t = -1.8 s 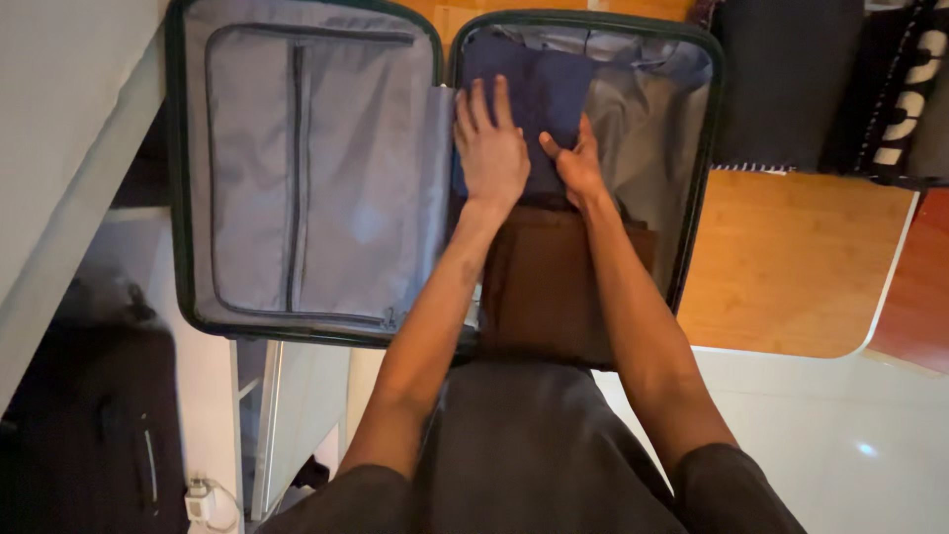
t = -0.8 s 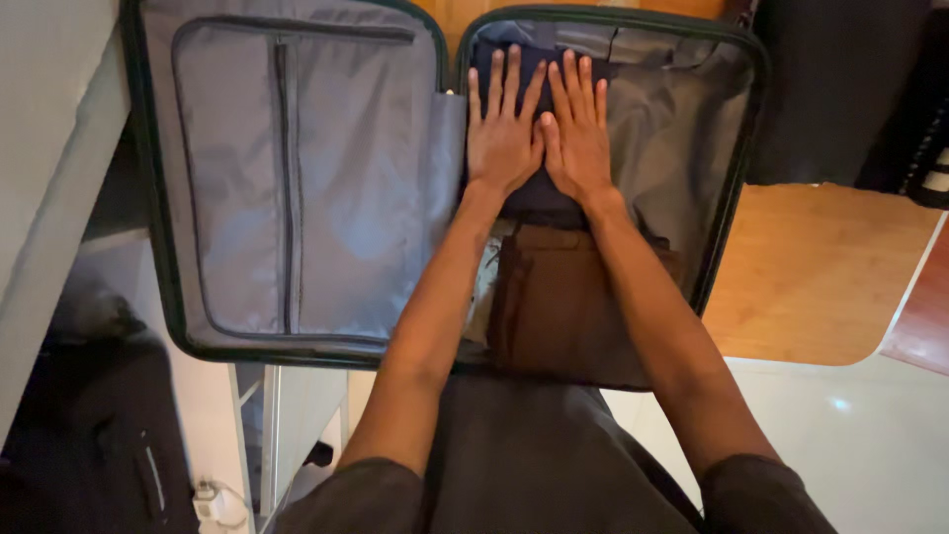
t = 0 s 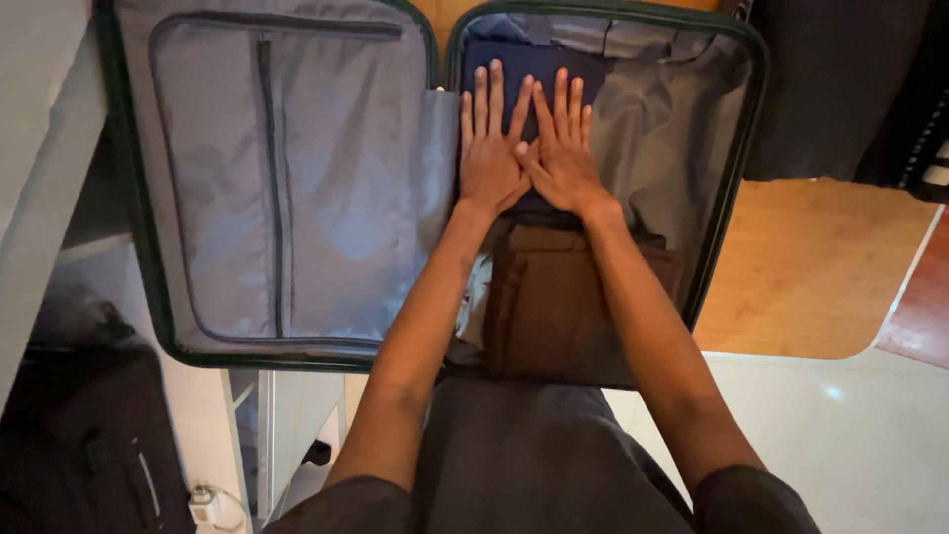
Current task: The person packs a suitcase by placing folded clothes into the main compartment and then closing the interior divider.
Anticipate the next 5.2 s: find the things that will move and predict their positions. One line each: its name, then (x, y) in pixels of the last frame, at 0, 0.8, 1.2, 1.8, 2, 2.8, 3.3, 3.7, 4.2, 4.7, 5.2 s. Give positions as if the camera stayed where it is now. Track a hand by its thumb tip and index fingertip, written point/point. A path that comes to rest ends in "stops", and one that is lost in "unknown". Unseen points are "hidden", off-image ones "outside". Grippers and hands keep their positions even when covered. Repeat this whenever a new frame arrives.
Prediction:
gray and striped folded clothes bundle: (939, 156) (939, 156) (939, 156) (939, 156) (939, 156) outside outside outside outside (843, 246) (741, 192)
left hand: (543, 135)/(526, 75) (535, 139)/(515, 79) (551, 190)/(542, 151) (723, 252)/(728, 232) (867, 252)/(868, 230) outside outside outside outside (761, 238)/(731, 159) (674, 153)/(634, 107)
right hand: (517, 149)/(539, 87) (516, 164)/(535, 106) (599, 204)/(617, 168) (797, 278)/(803, 270) (910, 268)/(913, 259) outside outside outside outside (862, 208)/(798, 171) (725, 174)/(749, 126)

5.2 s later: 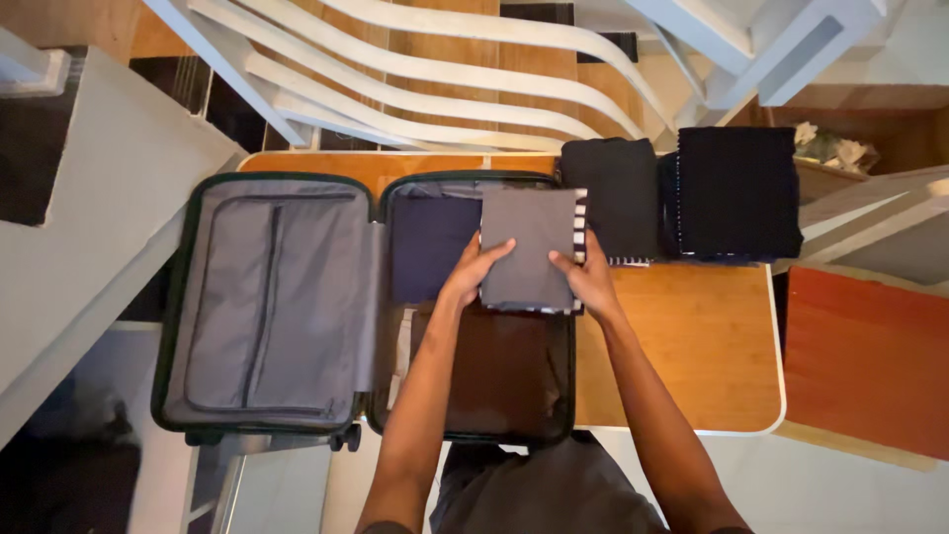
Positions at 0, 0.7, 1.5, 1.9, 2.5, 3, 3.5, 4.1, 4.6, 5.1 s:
left hand: (512, 242)/(498, 226) (500, 249)/(475, 231) (506, 251)/(481, 229) (493, 245)/(481, 244) (498, 249)/(482, 236) (514, 249)/(511, 209) (516, 280)/(512, 244) (574, 373)/(571, 351) (694, 407)/(695, 383) (760, 275)/(754, 248)
right hand: (552, 255)/(566, 227) (529, 263)/(550, 233) (537, 268)/(566, 215) (508, 243)/(512, 212) (500, 243)/(501, 211) (522, 255)/(540, 216) (535, 277)/(542, 250) (630, 375)/(636, 354) (751, 431)/(763, 411) (840, 320)/(852, 305)

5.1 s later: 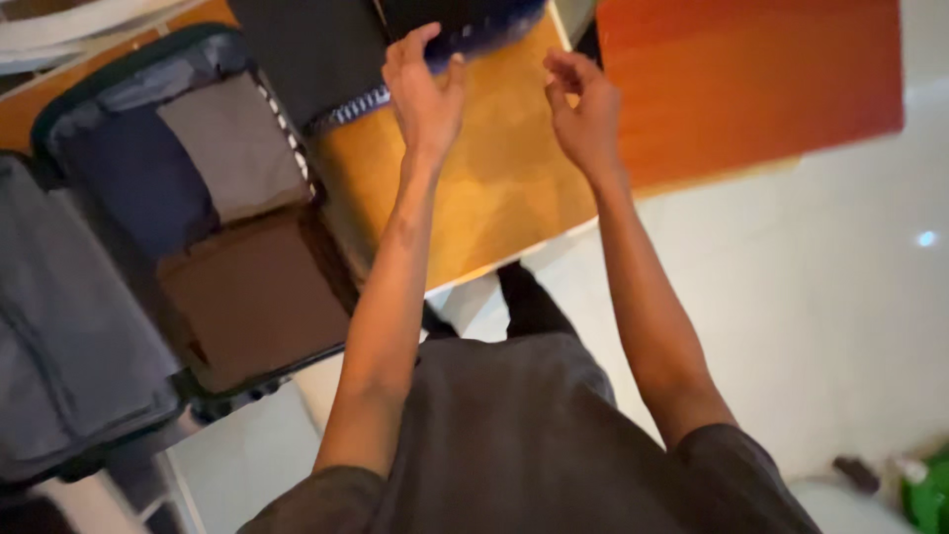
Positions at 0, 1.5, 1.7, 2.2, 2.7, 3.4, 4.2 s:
black folded garment with dotted trim: (452, 12) outside outside (520, 25) outside outside outside
left hand: (453, 62)/(431, 30) outside (476, 18)/outside (497, 37)/(480, 1) outside outside outside
right hand: (550, 76)/(554, 52) outside outside outside outside outside outside

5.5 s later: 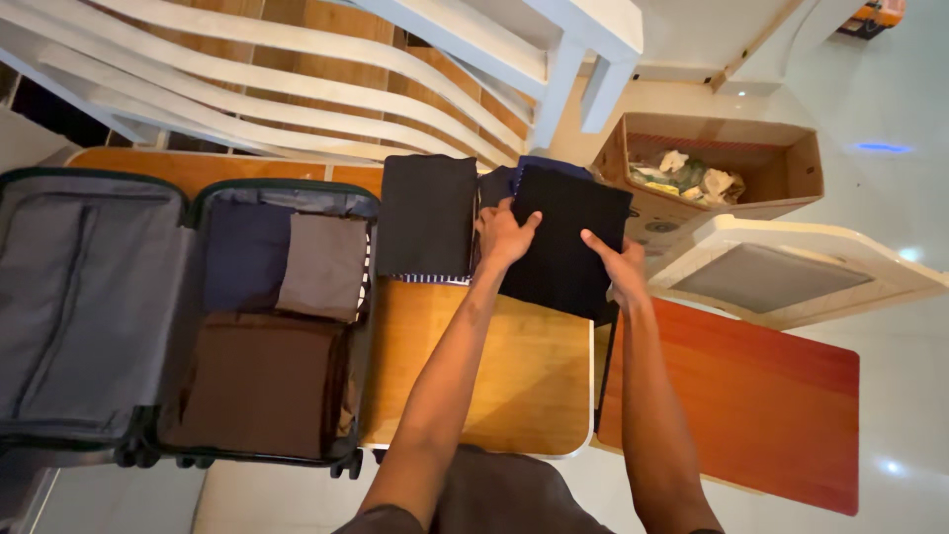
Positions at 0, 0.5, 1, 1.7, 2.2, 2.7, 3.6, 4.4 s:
black folded garment with dotted trim: (566, 242) (556, 246) (518, 361) outside outside outside outside (233, 472)
royal blue folded garment: (540, 168) (493, 195) (444, 360) (332, 530) outside outside (157, 522) (141, 430)
left hand: (539, 215)/(508, 196) (509, 198)/(525, 206) (462, 325)/(482, 329) outside/(377, 517) outside outside outside/(225, 527) (196, 436)/(225, 421)
right hand: (586, 235)/(591, 230) (594, 241)/(581, 228) (546, 365)/(530, 341) outside/(440, 508) outside outside outside (211, 516)/(253, 446)

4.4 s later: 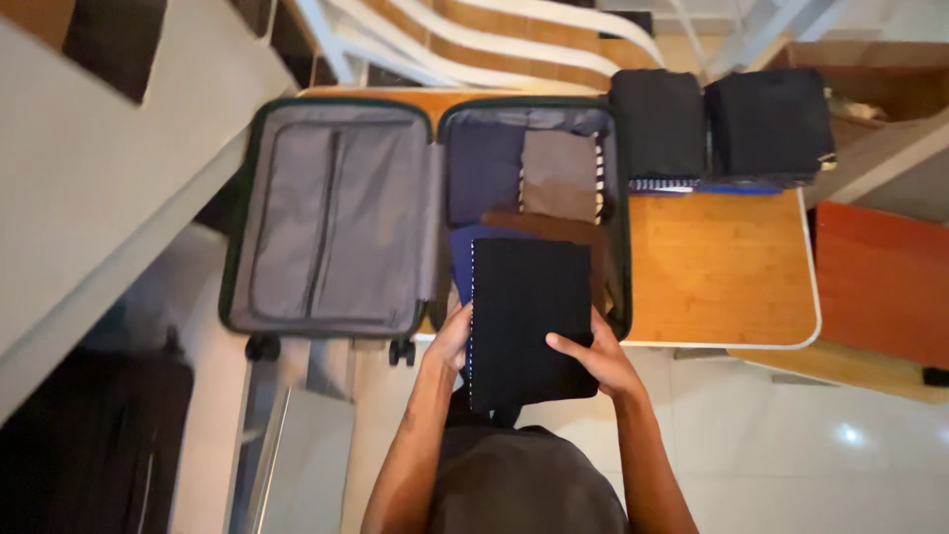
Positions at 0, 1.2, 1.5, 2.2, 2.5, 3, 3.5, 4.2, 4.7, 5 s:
black folded garment with dotted trim: (532, 322) (576, 257) (630, 211) (560, 168) (563, 151) (563, 161) stops
royal blue folded garment: (464, 274) (501, 254) (523, 265) (532, 275) stops
left hand: (483, 297)/(497, 291) (503, 267)/(508, 255) (505, 268)/(501, 239) (486, 240)/(451, 226) (543, 168)/(515, 143) (546, 176)/(539, 126) (550, 176)/(546, 134) (496, 258)/(463, 239) (493, 286)/(470, 259) (496, 286)/(477, 265)
right hand: (550, 340)/(564, 292) (594, 278)/(608, 251) (639, 239)/(653, 212) (588, 201)/(608, 174) (583, 186)/(618, 152) (566, 155)/(589, 126) (562, 160)/(588, 131) (576, 256)/(599, 249) (537, 273)/(568, 272) (546, 280)/(549, 271)

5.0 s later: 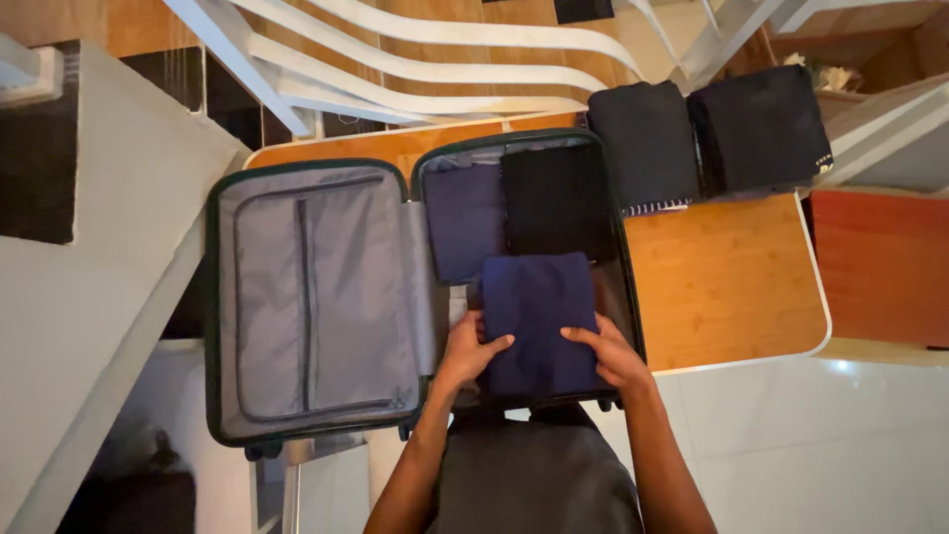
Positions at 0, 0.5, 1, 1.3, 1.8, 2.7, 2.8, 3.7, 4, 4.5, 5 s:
royal blue folded garment: (540, 323) (542, 308) (524, 306) (492, 220) (476, 213) stops
left hand: (510, 337)/(486, 312) (483, 301)/(486, 297) (447, 270)/(495, 273) (461, 224)/(446, 197) (445, 235)/(422, 199) (492, 199)/(471, 157) (492, 200)/(468, 156) (512, 261)/(502, 227) (512, 265)/(499, 240) (541, 344)/(516, 298) (546, 360)/(522, 327)
right hand: (564, 329)/(564, 313) (578, 318)/(571, 293) (563, 318)/(553, 288) (527, 242)/(530, 217) (512, 247)/(520, 221) (487, 193)/(503, 163) (488, 193)/(504, 162) (515, 258)/(519, 232) (551, 316)/(560, 288) (564, 336)/(574, 304) (568, 355)/(572, 323)

